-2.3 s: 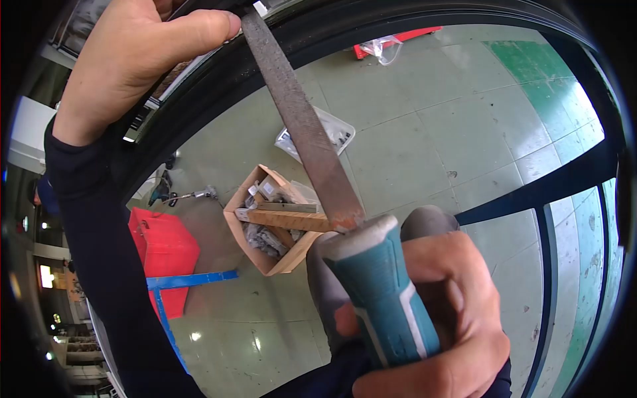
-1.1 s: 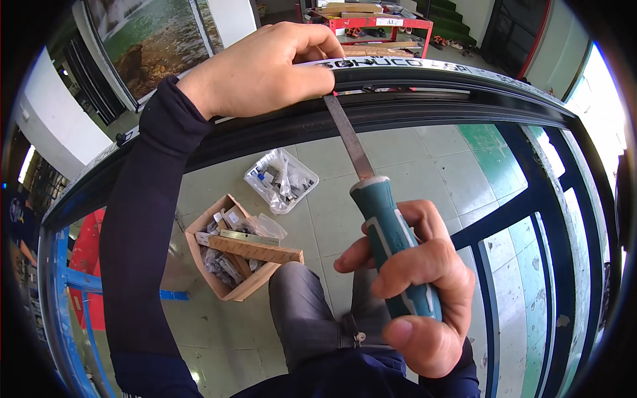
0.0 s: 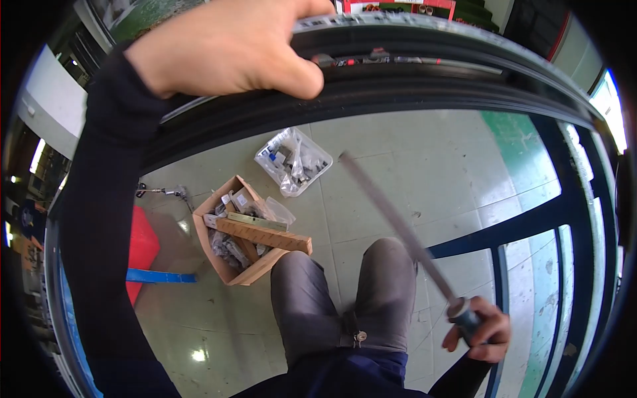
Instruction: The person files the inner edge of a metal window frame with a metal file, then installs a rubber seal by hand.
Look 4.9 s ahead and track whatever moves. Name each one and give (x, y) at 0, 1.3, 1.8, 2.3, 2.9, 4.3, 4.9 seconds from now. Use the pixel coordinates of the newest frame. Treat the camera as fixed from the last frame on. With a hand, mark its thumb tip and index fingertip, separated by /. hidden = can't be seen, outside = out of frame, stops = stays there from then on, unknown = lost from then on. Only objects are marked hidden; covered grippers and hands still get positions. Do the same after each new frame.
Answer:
metal file with teal handle: (428, 267) (345, 234) (340, 238) (341, 237) (341, 235) (353, 236) (364, 233)
left hand: (315, 77)/(332, 53) (298, 91)/(311, 60) (291, 78)/(316, 21) (307, 68)/(337, 15) (317, 89)/(325, 45) (230, 330)/(232, 330) (231, 380)/(230, 381)
right hand: (467, 354)/(466, 344) (346, 258)/(350, 242) (340, 253)/(343, 239) (342, 254)/(345, 240) (342, 256)/(345, 240) (356, 236)/(355, 240) (360, 230)/(364, 238)

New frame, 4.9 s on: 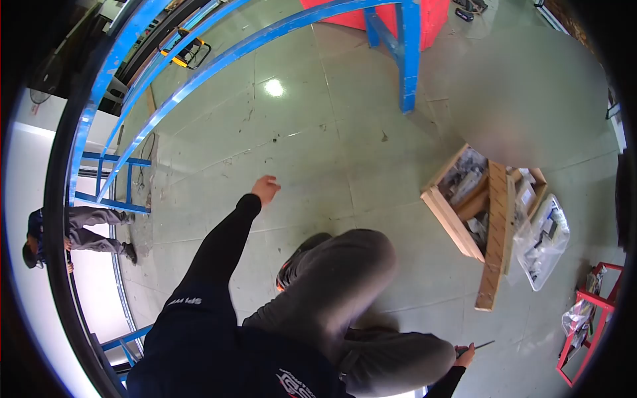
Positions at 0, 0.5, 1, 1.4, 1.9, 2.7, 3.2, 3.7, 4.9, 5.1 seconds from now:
metal file with teal handle: (474, 348) (469, 365) (467, 359) (483, 393) outside hidden hidden hidden hidden hidden
small black rubber piece: (275, 140) (275, 140) (324, 146) hidden hidden hidden hidden hidden hidden hidden
left hand: (277, 187)/(274, 182) (270, 142)/(266, 137) (307, 156)/(308, 157) unknown
right hand: (477, 343)/(469, 348) (467, 360)/(458, 367) (449, 356)/(444, 361) (459, 395)/(455, 395) outside unknown

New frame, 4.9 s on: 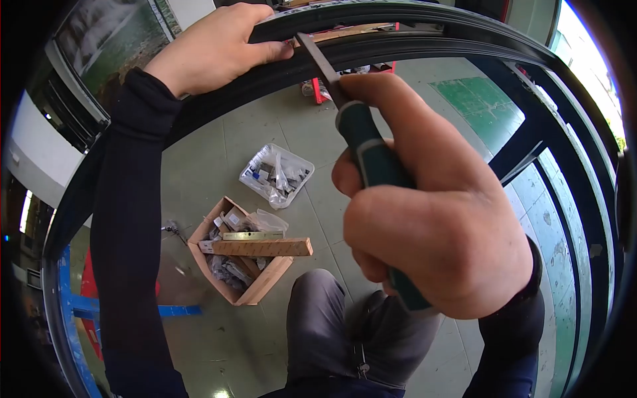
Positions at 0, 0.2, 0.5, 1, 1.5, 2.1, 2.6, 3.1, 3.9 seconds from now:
metal file with teal handle: (346, 105) (330, 72) (323, 69) (321, 75) (294, 48) (294, 47) (303, 55) (304, 61) (300, 63)
right hand: (336, 177)/(335, 178) (341, 161)/(344, 165) (326, 141)/(326, 141) (343, 148)/(337, 145) (323, 120)/(313, 113) (318, 112)/(296, 90) (326, 117)/(312, 103) (312, 118)/(307, 113) (296, 137)/(295, 131)

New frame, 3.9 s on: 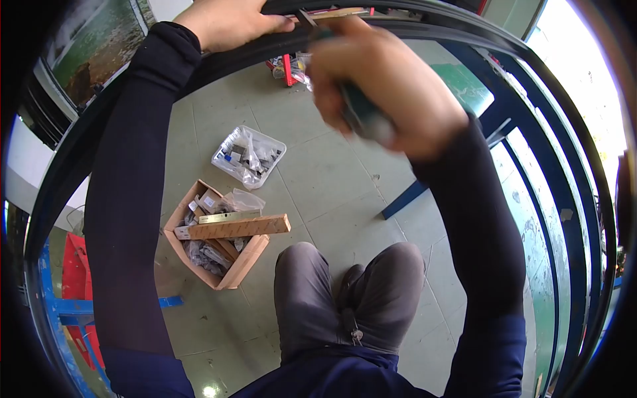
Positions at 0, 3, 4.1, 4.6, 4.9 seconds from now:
metal file with teal handle: (320, 34) hidden (344, 50) (342, 46) (333, 39)

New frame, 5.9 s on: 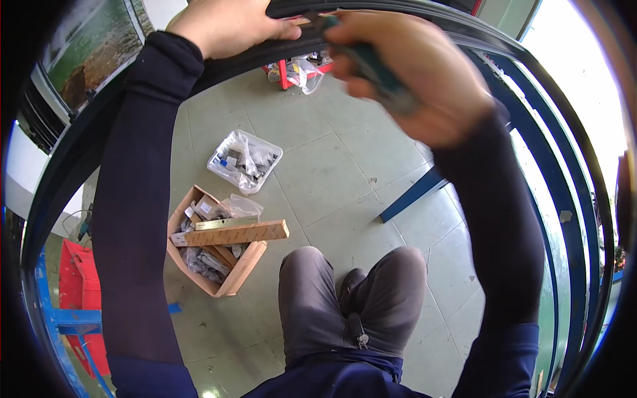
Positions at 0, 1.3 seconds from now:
metal file with teal handle: (326, 24) (372, 69)
right hand: (346, 34)/(335, 38) (373, 69)/(365, 78)

